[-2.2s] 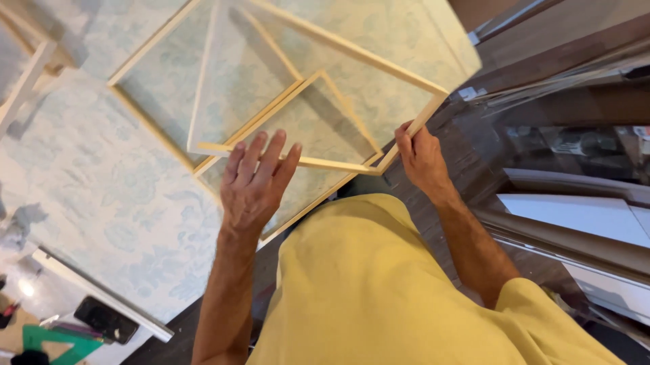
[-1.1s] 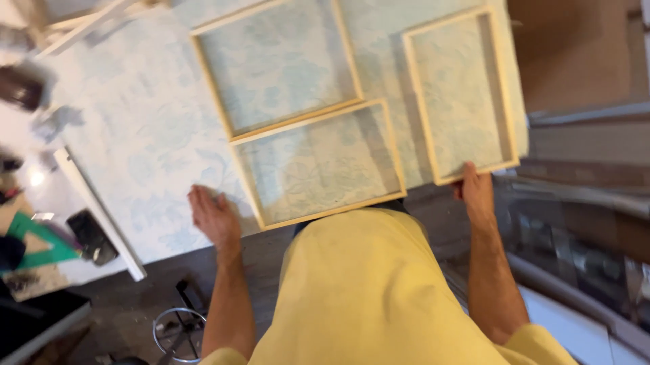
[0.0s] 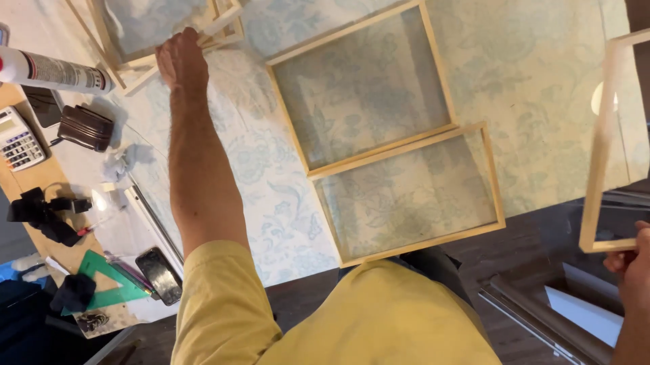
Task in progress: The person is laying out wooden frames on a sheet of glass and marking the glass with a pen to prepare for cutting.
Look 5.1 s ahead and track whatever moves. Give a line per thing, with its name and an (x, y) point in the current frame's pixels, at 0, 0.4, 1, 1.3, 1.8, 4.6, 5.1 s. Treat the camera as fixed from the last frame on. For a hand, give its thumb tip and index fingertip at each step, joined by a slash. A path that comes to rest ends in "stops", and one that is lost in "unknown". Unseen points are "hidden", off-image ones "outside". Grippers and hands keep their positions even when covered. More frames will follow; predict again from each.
small narrow wooden frame: (632, 142) (346, 161) (235, 185) stops
rectangular wooden frame: (162, 25) (155, 35) (377, 90) (565, 134) (577, 120) hidden hidden
left hand: (188, 52)/(197, 44) (175, 9)/(178, 33) (337, 144)/(336, 149) (479, 188)/(480, 195) (411, 225)/(416, 204) (373, 262)/(354, 246) (373, 262)/(354, 246)
right hand: (640, 234)/(629, 226) (417, 212)/(421, 218) (421, 213)/(407, 195) (568, 209)/(556, 209) (579, 187)/(562, 198) unknown

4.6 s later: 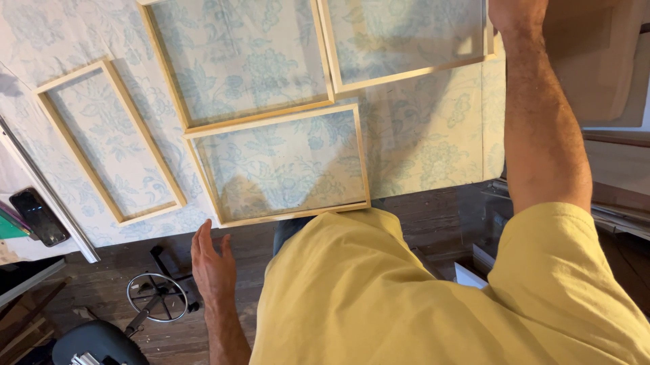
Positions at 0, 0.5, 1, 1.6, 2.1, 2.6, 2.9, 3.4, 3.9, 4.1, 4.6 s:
rectangular wooden frame: hidden hidden hidden hidden hidden hidden (357, 121) (420, 166) (412, 161) (412, 160) (407, 158)
left hand: (226, 238)/(209, 221) (228, 237)/(210, 221) (227, 238)/(210, 222) (187, 225)/(183, 215) (192, 220)/(194, 239) (188, 214)/(191, 234) (181, 216)/(181, 238) (190, 219)/(191, 238) stops

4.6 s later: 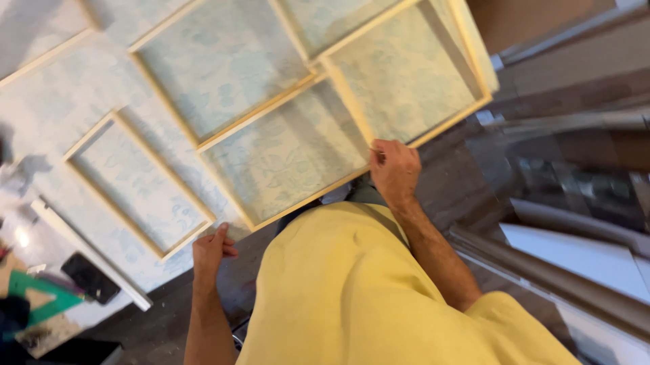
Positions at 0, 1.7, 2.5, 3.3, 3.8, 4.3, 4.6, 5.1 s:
rectangular wooden frame: (404, 73) hidden (397, 79) (411, 57) (422, 50) (450, 41) (540, 28) (544, 65)
right hand: (373, 153)/(375, 145) (77, 54)/(65, 54) (465, 111)/(458, 119) (460, 117)/(457, 119) (397, 127)/(400, 117) (413, 121)/(415, 110) (467, 102)/(476, 92) (500, 108)/(508, 106)

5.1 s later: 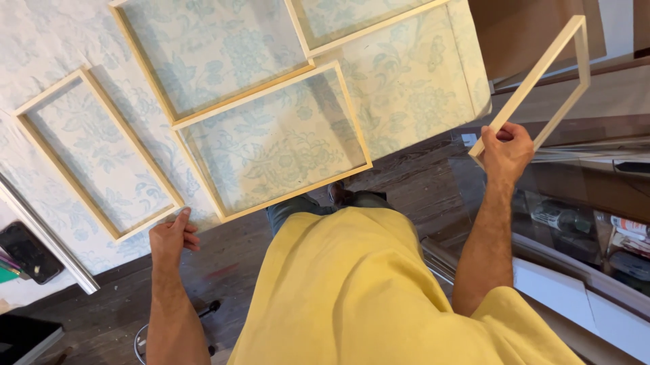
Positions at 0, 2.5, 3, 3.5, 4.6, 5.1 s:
rectangular wooden frame: (538, 91) hidden hidden hidden outside outside
left hand: (189, 209)/(197, 231) (190, 210)/(197, 231) (192, 210)/(198, 231) (191, 210)/(198, 232) outside unknown

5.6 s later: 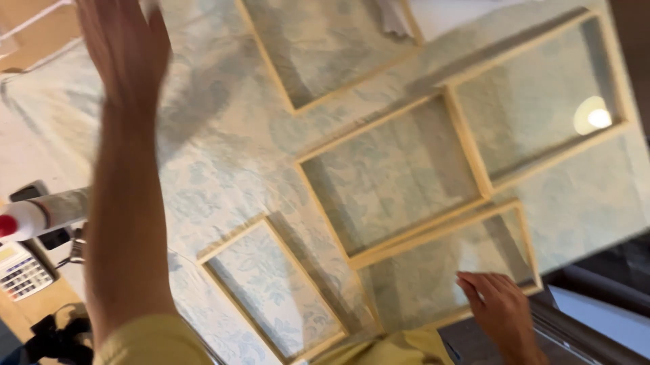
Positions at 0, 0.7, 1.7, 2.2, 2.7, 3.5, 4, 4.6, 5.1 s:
small narrow wooden frame: (272, 290) (278, 289) (310, 21) (308, 28) hidden hidden hidden hidden hidden
rectangular wooden frame: (449, 272) (449, 272) (449, 272) (449, 272) (449, 272) (456, 268) (451, 258) stops
right hand: (461, 284)/(459, 278) (458, 309)/(452, 296) (469, 317)/(467, 305) (474, 328)/(472, 315) (487, 347)/(485, 336) (536, 252)/(547, 237) (534, 245)/(535, 230) stops

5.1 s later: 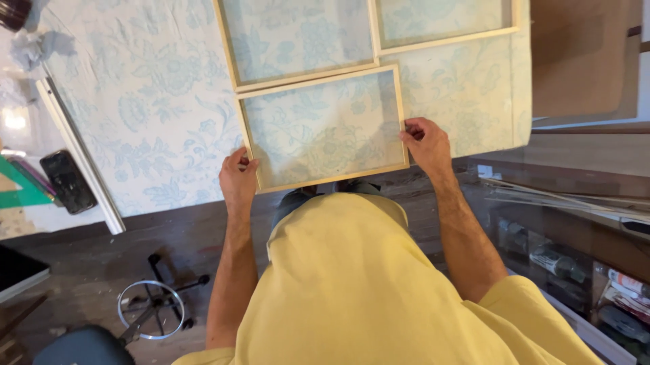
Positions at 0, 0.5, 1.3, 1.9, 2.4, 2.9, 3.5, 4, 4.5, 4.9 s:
rectangular wooden frame: (324, 129) (324, 129) (337, 131) stops
bunch of pens, one purple: (32, 179) (32, 179) (32, 179) (30, 172) (27, 166) (22, 158) (68, 170) (85, 169) (83, 169) (84, 177)
left hand: (257, 161)/(245, 152) (257, 163)/(242, 147) (257, 159)/(248, 146) (48, 153)/(46, 140) (34, 176)/(33, 189) (46, 175)/(48, 176) (95, 187)/(96, 188) (115, 186)/(115, 188) (107, 188)/(107, 190) (109, 195)/(105, 194)
right hand: (401, 135)/(406, 125) (401, 132)/(405, 122) (406, 135)/(413, 130) (440, 141)/(439, 137) (412, 160)/(415, 160) (406, 154)/(404, 157) (380, 154)/(378, 156) (366, 151)/(364, 154) (353, 153)/(355, 156) (349, 150)/(348, 153)

